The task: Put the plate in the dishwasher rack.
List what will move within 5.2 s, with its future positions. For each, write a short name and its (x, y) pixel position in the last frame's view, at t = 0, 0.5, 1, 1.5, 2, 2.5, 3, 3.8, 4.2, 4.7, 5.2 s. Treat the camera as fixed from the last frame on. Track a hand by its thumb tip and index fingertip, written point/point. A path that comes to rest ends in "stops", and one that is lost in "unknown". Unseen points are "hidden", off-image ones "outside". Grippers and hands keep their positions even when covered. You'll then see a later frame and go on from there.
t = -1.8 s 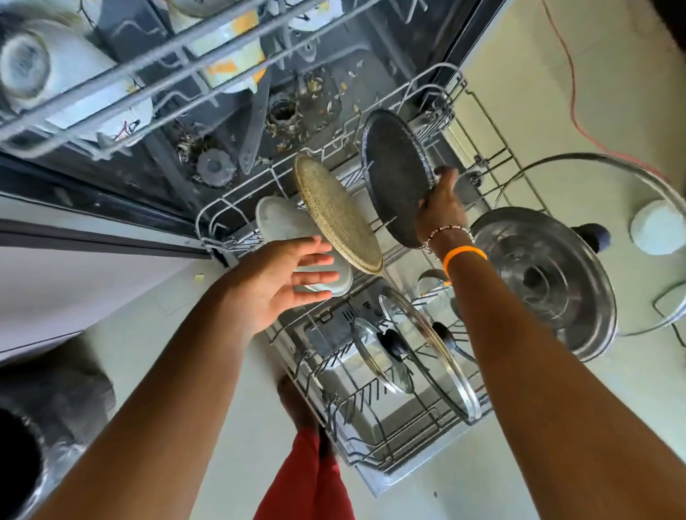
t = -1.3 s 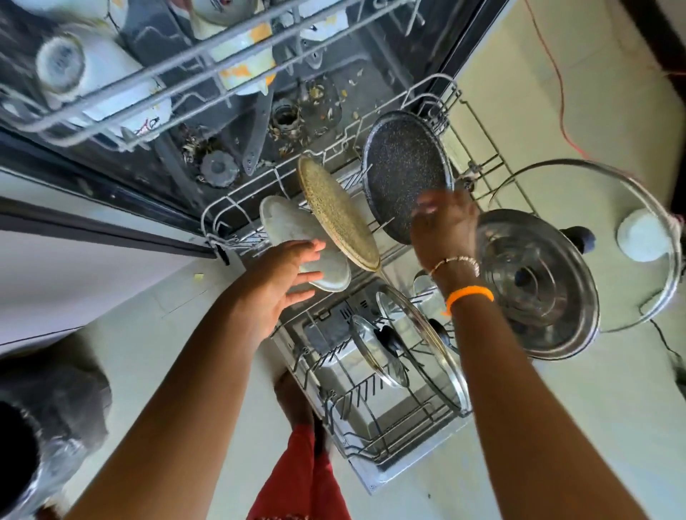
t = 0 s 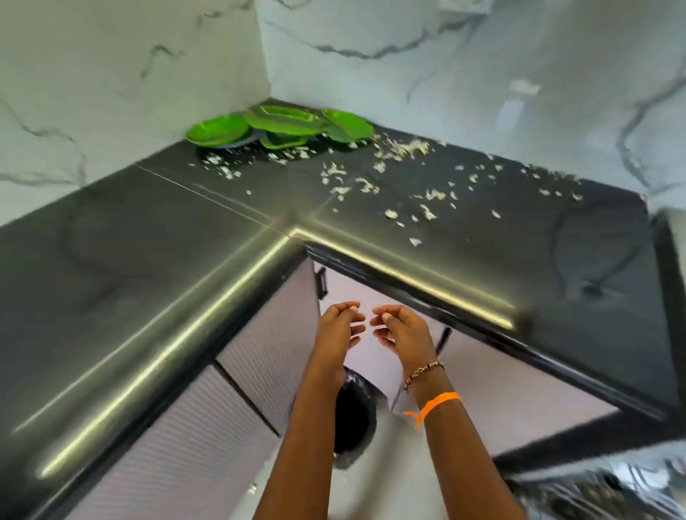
round green plate: (218, 131) (218, 131) (218, 131) (218, 131) (218, 128) (221, 84) (270, 87) (444, 311) outside outside outside
green leaf-shaped plate: (285, 119) (285, 119) (285, 119) (285, 119) (285, 111) (322, 88) (345, 98) (613, 344) outside outside outside
left hand: (351, 312)/(363, 304) (263, 218)/(272, 216) (251, 153)/(259, 148) (230, 141)/(235, 149) (216, 142)/(220, 144) (216, 105)/(212, 98) (243, 103)/(240, 103) (431, 261)/(437, 257) outside outside outside
right hand: (386, 318)/(373, 314) (293, 221)/(280, 218) (284, 146)/(276, 142) (270, 123)/(275, 131) (275, 121)/(273, 119) (309, 107)/(312, 105) (352, 115)/(356, 125) (619, 404)/(626, 395) outside outside outside

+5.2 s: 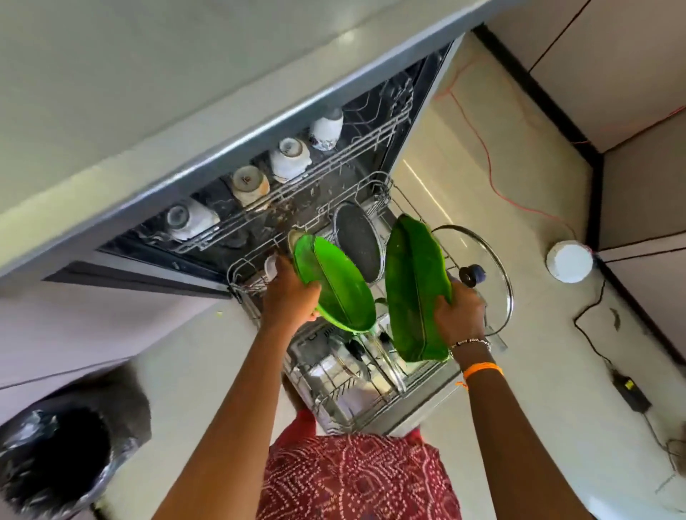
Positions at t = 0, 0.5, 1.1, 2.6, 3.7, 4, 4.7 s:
round green plate: (334, 283) (354, 242) (341, 240) (437, 202) (383, 213) (384, 213) (412, 217)
green leaf-shaped plate: (417, 287) (421, 224) (384, 212) (394, 226) stops
left hand: (315, 282)/(298, 267) (328, 262)/(315, 249) (315, 266)/(314, 262) (386, 223)/(387, 217) (367, 234)/(375, 230) (373, 236)/(381, 232) (384, 250)/(392, 246)
right hand: (439, 289)/(438, 280) (436, 225)/(434, 212) (396, 218)/(394, 202) (453, 216)/(451, 199) (394, 231)/(394, 214) (396, 234)/(401, 215) (403, 243)/(396, 249)

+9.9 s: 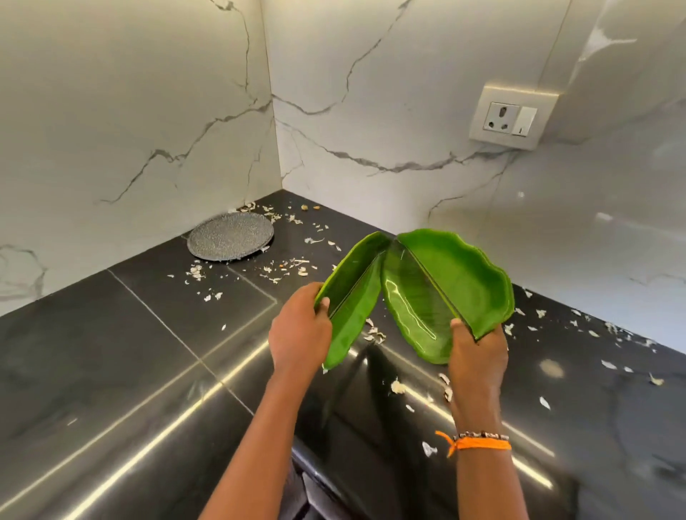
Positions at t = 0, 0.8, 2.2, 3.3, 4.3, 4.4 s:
green leaf-shaped plate: (446, 294) outside hidden outside outside outside
green leaf-shaped plate: (352, 297) (303, 503) hidden outside outside outside
left hand: (321, 295)/(328, 293) (249, 503)/outside unknown
right hand: (455, 318)/(460, 302) outside unknown

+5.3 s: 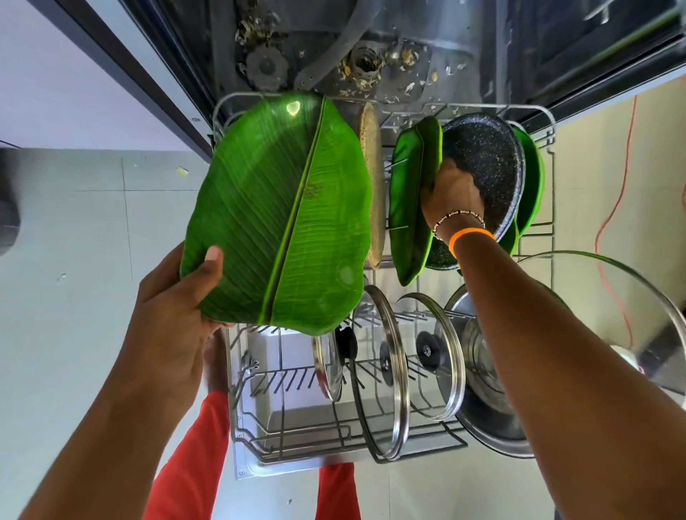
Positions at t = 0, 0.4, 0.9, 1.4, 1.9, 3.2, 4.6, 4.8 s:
green leaf-shaped plate: (414, 201) (408, 198) (402, 192) stops
green leaf-shaped plate: (281, 213) (281, 213) (326, 239) (278, 211) (265, 171) (273, 219) stops
left hand: (223, 250)/(248, 232) (222, 251)/(239, 229) (262, 288)/(270, 275) (175, 254)/(196, 243) (145, 263)/(172, 253) outside/(31, 252) unknown
right hand: (439, 185)/(444, 173) (419, 177)/(440, 161) (364, 270)/(362, 232) (284, 237)/(291, 184) (263, 216)/(273, 177) (51, 250)/(77, 246) unknown

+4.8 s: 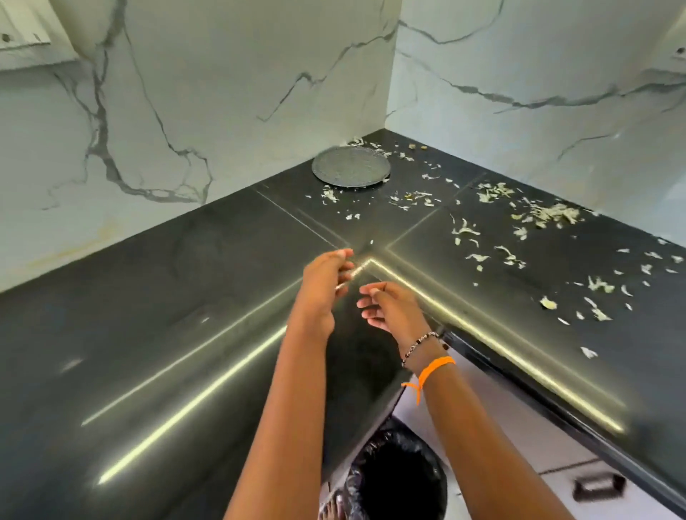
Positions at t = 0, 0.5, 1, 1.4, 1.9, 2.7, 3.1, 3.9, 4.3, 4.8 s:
grey speckled round plate: (350, 167) (350, 167) (350, 167) (357, 158) (422, 168) (560, 239) outside hidden hidden hidden
left hand: (341, 253)/(356, 250) (324, 191)/(332, 191) (335, 172)/(341, 174) (331, 169)/(341, 166) (373, 186)/(381, 181) (472, 242)/(453, 235) outside outside unknown
right hand: (371, 293)/(360, 293) (364, 213)/(355, 209) (374, 170)/(377, 175) (369, 169)/(370, 167) (450, 195)/(446, 185) (603, 293)/(616, 274) outside unknown

